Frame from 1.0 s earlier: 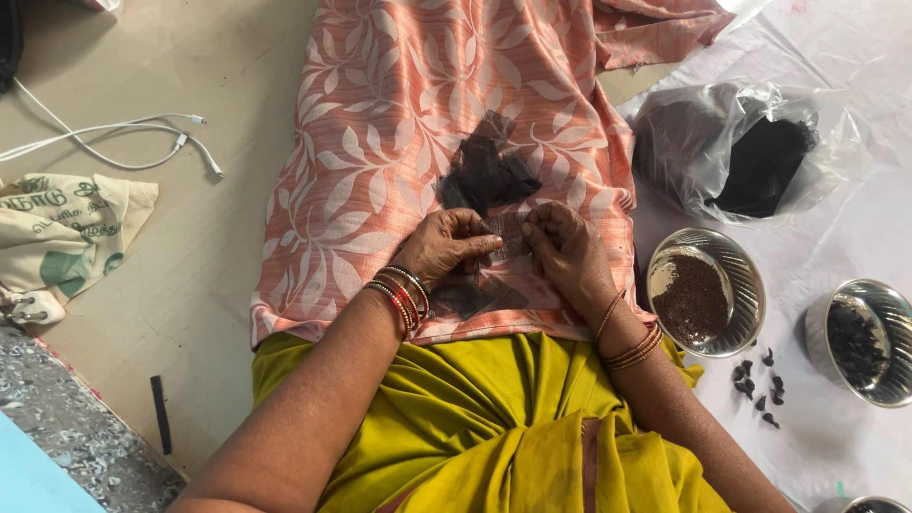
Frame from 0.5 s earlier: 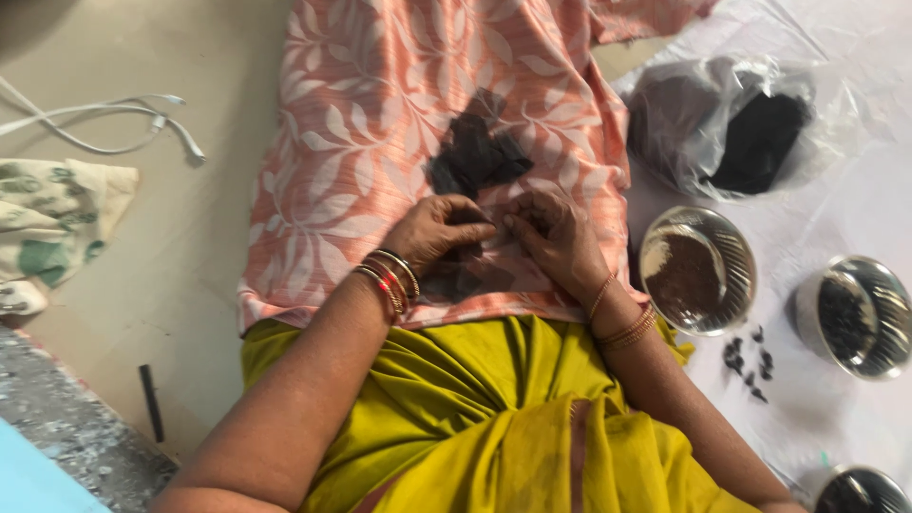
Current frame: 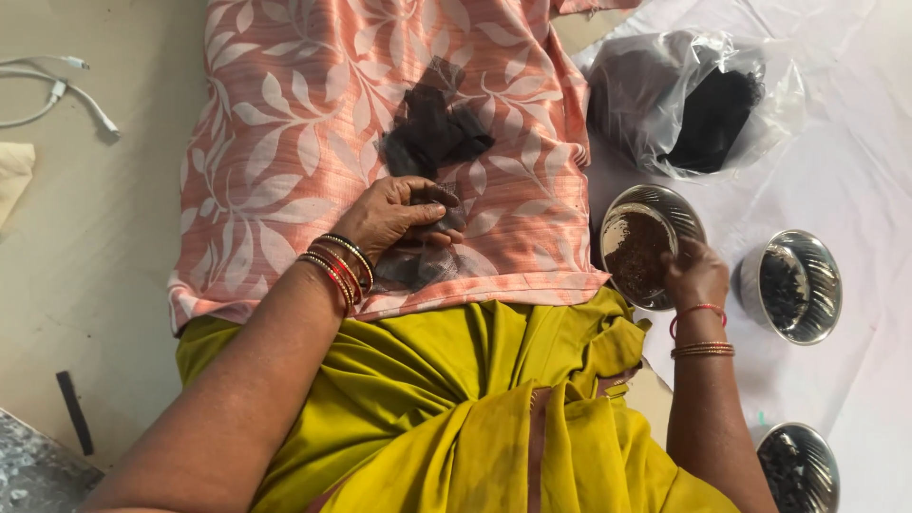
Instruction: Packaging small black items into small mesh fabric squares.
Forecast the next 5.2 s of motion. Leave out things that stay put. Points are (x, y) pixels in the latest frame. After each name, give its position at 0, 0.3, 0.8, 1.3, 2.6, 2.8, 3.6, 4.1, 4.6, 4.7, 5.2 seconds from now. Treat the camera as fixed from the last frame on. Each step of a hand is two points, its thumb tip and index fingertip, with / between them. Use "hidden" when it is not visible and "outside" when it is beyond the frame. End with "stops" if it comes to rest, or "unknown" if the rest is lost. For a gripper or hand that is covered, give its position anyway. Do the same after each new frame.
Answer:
small black mesh fabric square: (443, 214) (443, 218) (452, 225) (457, 237) (449, 231) (450, 231) (459, 231) stops
left hand: (441, 205)/(449, 201) (441, 208)/(448, 205) (447, 223)/(466, 218) (445, 240)/(466, 235) (451, 244)/(460, 243) (451, 243)/(466, 242) (449, 240)/(465, 238) (452, 236)/(471, 230) (450, 241)/(467, 238) (452, 240)/(470, 236) (447, 237)/(462, 234)
right hand: (661, 253)/(676, 239) (651, 265)/(661, 250) (667, 248)/(664, 239) (480, 230)/(474, 218) (465, 227)/(457, 219) (467, 226)/(460, 218) (664, 205)/(667, 198) (536, 213)/(528, 197) (480, 233)/(478, 209) stops

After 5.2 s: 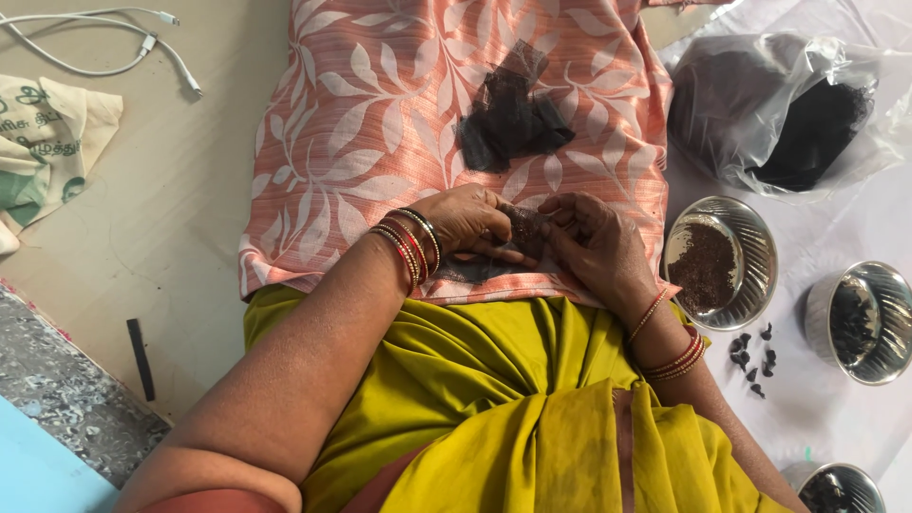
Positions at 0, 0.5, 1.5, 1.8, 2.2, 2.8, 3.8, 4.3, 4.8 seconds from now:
left hand: (509, 236)/(523, 235) (536, 224)/(538, 239) (530, 233)/(536, 235) (532, 231)/(535, 235) (532, 230)/(535, 236) (529, 231)/(535, 235) (526, 195)/(533, 221) (518, 212)/(527, 220) (525, 217)/(536, 219)
right hand: (547, 231)/(545, 213) (543, 235)/(542, 214) (543, 235)/(541, 216) (555, 242)/(546, 236) (545, 250)/(542, 238) (540, 245)/(546, 232) (549, 235)/(551, 223) stops

